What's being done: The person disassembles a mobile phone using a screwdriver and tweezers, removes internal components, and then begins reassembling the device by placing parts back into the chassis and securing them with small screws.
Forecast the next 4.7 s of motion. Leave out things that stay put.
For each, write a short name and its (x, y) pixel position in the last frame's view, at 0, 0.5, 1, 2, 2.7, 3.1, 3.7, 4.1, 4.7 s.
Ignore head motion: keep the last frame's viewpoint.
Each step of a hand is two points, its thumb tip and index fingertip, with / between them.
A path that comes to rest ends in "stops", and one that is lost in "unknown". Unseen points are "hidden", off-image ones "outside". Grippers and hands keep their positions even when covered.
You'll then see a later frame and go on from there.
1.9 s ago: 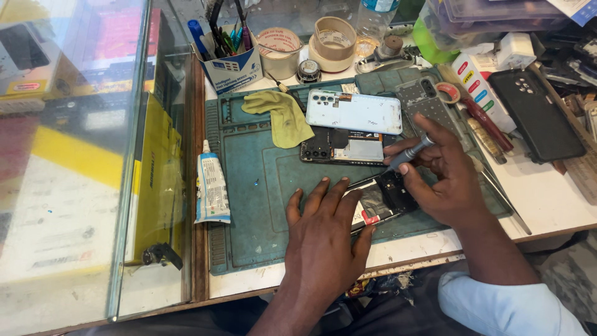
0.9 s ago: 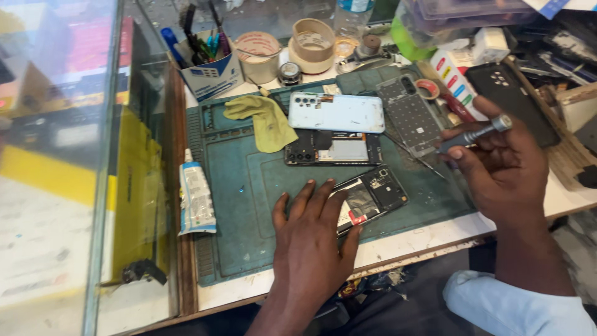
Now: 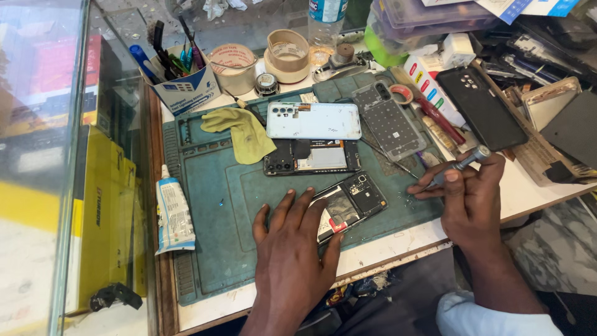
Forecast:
grey precision screwdriver: (454, 168) (456, 169) (454, 171) (452, 172) (450, 171) (449, 170) (444, 171) (446, 171) (414, 170)
opened black phone with red-and-white battery label: (339, 209) (337, 209) (335, 207) (330, 215) (330, 215) (330, 215) (330, 215) (330, 212) (324, 219)
left hand: (336, 237)/(320, 201) (338, 235)/(317, 192) (334, 238)/(317, 172) (268, 161)/(302, 166) (243, 169)/(302, 170) (247, 172)/(297, 166) (324, 227)/(303, 174) (333, 243)/(322, 184) (322, 251)/(316, 194)
right hand: (449, 170)/(461, 157) (452, 171)/(465, 157) (448, 173)/(462, 158) (442, 177)/(459, 164) (440, 177)/(458, 163) (437, 177)/(456, 162) (434, 178)/(451, 159) (434, 179)/(449, 157) (396, 184)/(422, 156)

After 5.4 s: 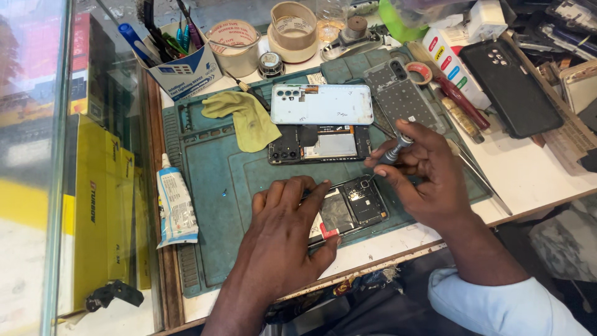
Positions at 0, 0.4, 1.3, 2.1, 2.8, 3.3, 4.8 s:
grey precision screwdriver: (392, 154) (392, 155) (389, 156) (389, 153) (390, 155) (390, 154) (415, 145)
right hand: (382, 173)/(399, 124) (383, 171)/(398, 125) (389, 161)/(386, 126) (377, 163)/(383, 128) (397, 161)/(383, 129) (393, 158)/(385, 126) (408, 151)/(437, 111)

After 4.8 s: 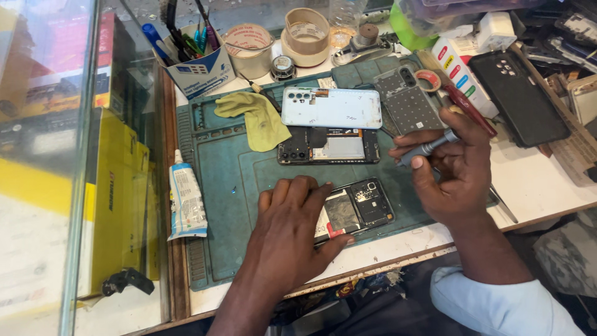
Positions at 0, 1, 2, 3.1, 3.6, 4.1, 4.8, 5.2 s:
grey precision screwdriver: (423, 150) (385, 179) (372, 179) (378, 169) (376, 171) (373, 181) (374, 175) (373, 180)
right hand: (415, 157)/(445, 118) (379, 193)/(389, 148) (363, 197)/(363, 158) (371, 183)/(369, 149) (376, 181)/(367, 148) (382, 179)/(364, 156) (374, 187)/(368, 153) (382, 181)/(362, 153)

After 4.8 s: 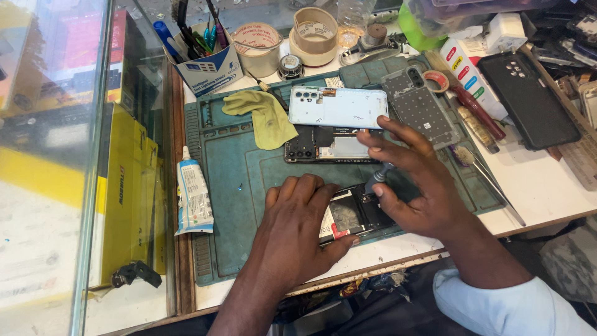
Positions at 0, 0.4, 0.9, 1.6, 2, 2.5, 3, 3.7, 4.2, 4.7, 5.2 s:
grey precision screwdriver: (381, 175) (380, 180) (379, 181) (410, 161) (480, 156) (481, 159) (488, 161) (420, 163) (417, 162) (411, 167) (407, 162)
right hand: (380, 187)/(374, 153) (388, 181)/(369, 153) (394, 182)/(371, 160) (405, 178)/(439, 110) (467, 163)/(480, 148) (470, 160)/(482, 145) (474, 162)/(488, 150) (403, 175)/(436, 129) (401, 173)/(427, 132) (408, 178)/(413, 138) (408, 172)/(414, 121)

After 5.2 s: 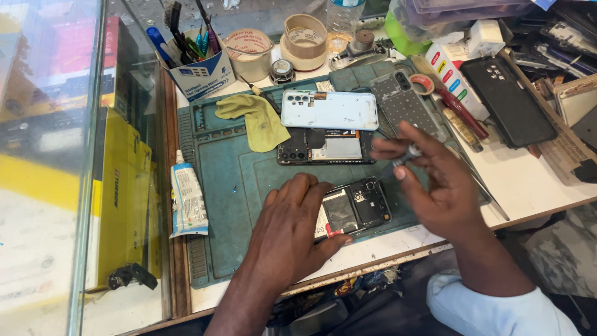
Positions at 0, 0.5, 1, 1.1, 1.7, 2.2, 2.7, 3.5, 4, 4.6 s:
grey precision screwdriver: (396, 162) (404, 161) (404, 168) (404, 163) (400, 164) (402, 162) (415, 162) (463, 179) (455, 173) (455, 173)
right hand: (398, 172)/(402, 122) (390, 170)/(404, 127) (396, 186)/(414, 139) (403, 173)/(415, 129) (400, 180)/(411, 131) (401, 177)/(414, 130) (412, 176)/(435, 128) (454, 189)/(455, 170) (473, 172)/(474, 160) (441, 159)/(442, 149)

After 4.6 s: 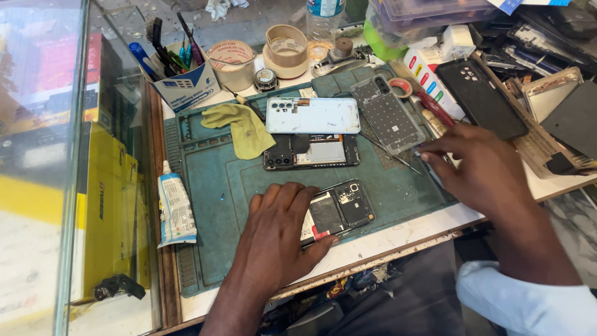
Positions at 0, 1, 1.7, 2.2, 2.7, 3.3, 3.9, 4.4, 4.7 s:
right hand: (424, 159)/(424, 149) (397, 166)/(397, 159) (384, 182)/(379, 173) (375, 189)/(374, 179) (375, 192)/(367, 178) (367, 180)/(359, 178) (372, 188)/(366, 178) (391, 196)/(368, 179) (389, 190)/(366, 181)

